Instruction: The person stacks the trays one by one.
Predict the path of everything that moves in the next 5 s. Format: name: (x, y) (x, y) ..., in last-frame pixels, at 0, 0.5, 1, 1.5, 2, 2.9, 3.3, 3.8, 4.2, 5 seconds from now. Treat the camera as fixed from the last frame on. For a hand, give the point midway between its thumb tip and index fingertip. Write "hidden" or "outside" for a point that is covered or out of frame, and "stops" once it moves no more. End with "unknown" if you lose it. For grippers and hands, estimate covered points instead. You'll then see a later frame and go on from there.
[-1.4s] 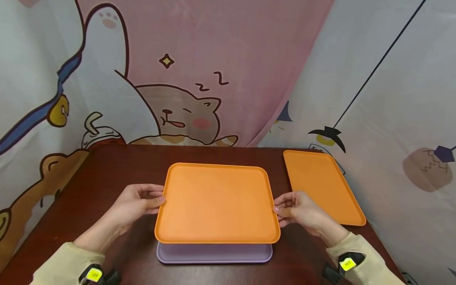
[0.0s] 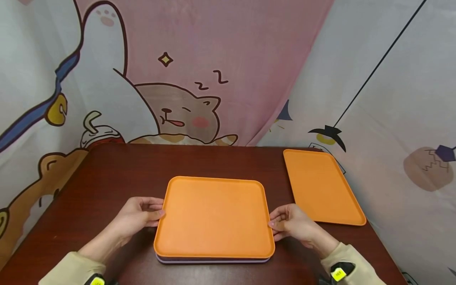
left hand: (170, 209) (171, 214) (171, 214) (170, 215) (169, 215) (196, 189) (219, 183) (246, 179) (269, 179) (295, 183)
right hand: (273, 223) (272, 225) (271, 226) (271, 227) (272, 226) (312, 217) (329, 220) (341, 228) (345, 226) (347, 223)

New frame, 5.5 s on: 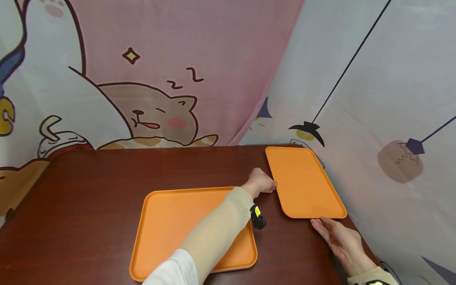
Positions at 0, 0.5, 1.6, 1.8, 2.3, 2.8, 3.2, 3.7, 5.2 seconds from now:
orange plastic tray: (304, 181) (305, 181) (305, 182) (305, 180) (300, 175) (297, 173) (292, 177) (275, 190) (237, 204)
left hand: (281, 184) (281, 188) (285, 187) (285, 187) (280, 184) (270, 175) (246, 164) (227, 161) (186, 193)
right hand: (331, 217) (331, 214) (334, 214) (335, 212) (336, 207) (334, 200) (336, 203) (329, 205) (292, 191)

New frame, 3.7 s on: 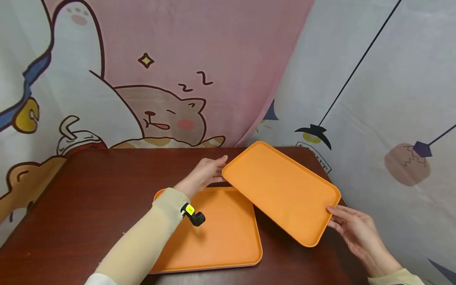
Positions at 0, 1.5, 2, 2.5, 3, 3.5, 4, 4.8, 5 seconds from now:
orange plastic tray: (281, 190) (243, 202) (227, 208) (216, 211) (209, 217) (207, 220) stops
left hand: (234, 162) (194, 191) (178, 201) (167, 209) (161, 214) (158, 219) stops
right hand: (334, 206) (297, 191) (279, 191) (268, 192) (263, 197) (259, 199) (259, 199) (257, 203) (257, 203)

